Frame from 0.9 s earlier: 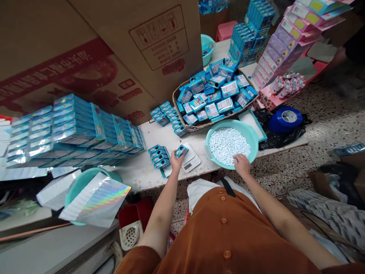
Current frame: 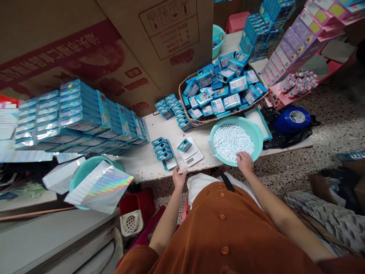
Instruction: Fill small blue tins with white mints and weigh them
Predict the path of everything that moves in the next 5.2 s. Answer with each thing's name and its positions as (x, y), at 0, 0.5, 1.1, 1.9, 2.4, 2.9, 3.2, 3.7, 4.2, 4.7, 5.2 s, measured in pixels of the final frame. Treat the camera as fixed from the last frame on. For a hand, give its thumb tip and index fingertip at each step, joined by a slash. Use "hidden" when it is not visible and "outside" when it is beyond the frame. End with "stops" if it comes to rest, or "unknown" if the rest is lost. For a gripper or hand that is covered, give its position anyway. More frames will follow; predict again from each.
left hand: (186, 170)/(179, 166) (186, 166)/(179, 163) (182, 167)/(177, 164) (182, 153)/(178, 144) (185, 149)/(180, 139) (186, 151)/(180, 139) (188, 149)/(181, 137) (181, 152)/(176, 142) (181, 152)/(177, 142) (182, 152)/(178, 142) (184, 152)/(180, 142)
right hand: (239, 156)/(236, 155) (234, 155)/(234, 153) (230, 149)/(230, 149) (184, 143)/(182, 139) (197, 146)/(197, 144) (223, 153)/(222, 149) (221, 152)/(221, 149) (219, 148)/(220, 148) (219, 149)/(219, 148) (194, 139)/(195, 138) (183, 143)/(183, 141)

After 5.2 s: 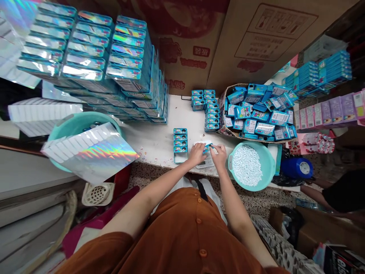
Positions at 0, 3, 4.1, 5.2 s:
small blue tin: (207, 148) (180, 155) stops
small blue tin: (212, 127) (212, 127) (209, 131) (206, 148)
right hand: (212, 148)/(211, 145) (243, 180)/(241, 174) (247, 180)/(244, 176) (247, 176)/(244, 172)

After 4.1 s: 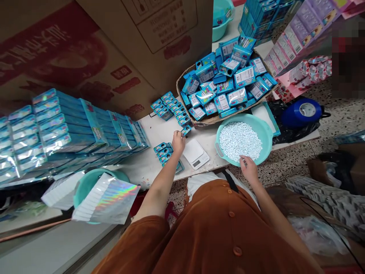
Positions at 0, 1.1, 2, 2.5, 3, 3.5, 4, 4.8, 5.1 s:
small blue tin: (186, 131) (189, 150) stops
left hand: (183, 138)/(184, 136) (190, 175)/(186, 170) (194, 181)/(194, 180) unknown
right hand: (242, 160)/(239, 156) (239, 156)/(237, 152) (240, 157)/(238, 154) (229, 143)/(228, 139) (227, 147)/(224, 147) (219, 141)/(220, 139) (190, 145)/(190, 144) (219, 152)/(219, 150) (229, 155)/(228, 153)

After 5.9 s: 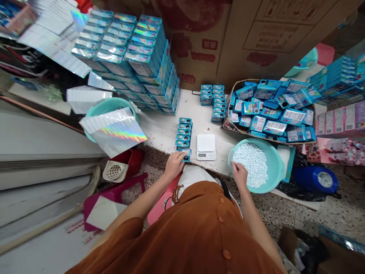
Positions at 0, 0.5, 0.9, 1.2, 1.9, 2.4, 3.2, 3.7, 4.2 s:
small blue tin: (184, 157) (181, 150) (183, 147) stops
left hand: (182, 162)/(187, 155) (178, 158)/(183, 152) (179, 153)/(185, 147) (188, 151)/(188, 138) (190, 144)/(186, 129) (188, 144)/(185, 131) (163, 159)/(161, 151) (169, 171)/(167, 166) (116, 156)/(110, 154)
right hand: (233, 164)/(231, 164) (223, 165)/(220, 164) (216, 166)/(214, 166) (213, 169)/(211, 169) (211, 173)/(208, 173) (210, 173)/(206, 174) (219, 176)/(218, 174) (250, 172)/(248, 171) unknown

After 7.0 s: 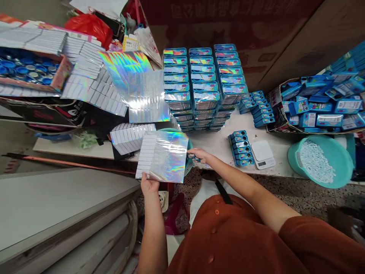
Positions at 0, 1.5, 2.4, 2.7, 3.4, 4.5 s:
handful of small blue caps: hidden (274, 173) (275, 171) (272, 166) (271, 167) (275, 166)
left hand: (144, 170)/(148, 166) (243, 131)/(243, 131) (242, 133)/(238, 129) (262, 144)/(262, 140) (246, 138)/(246, 138) unknown

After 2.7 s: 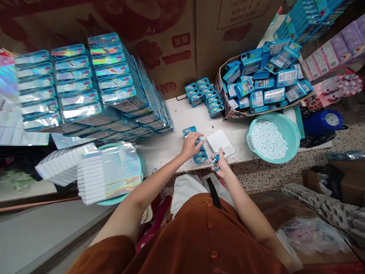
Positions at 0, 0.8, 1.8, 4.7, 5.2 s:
handful of small blue caps: (216, 162) (216, 162) (222, 160) (222, 169) (217, 166)
left hand: (203, 141)/(204, 136) (195, 136)/(195, 136) unknown
right hand: (221, 147)/(214, 158) (215, 147)/(214, 159) (221, 148)/(219, 158) (219, 155)/(218, 161) (214, 158)/(213, 158)

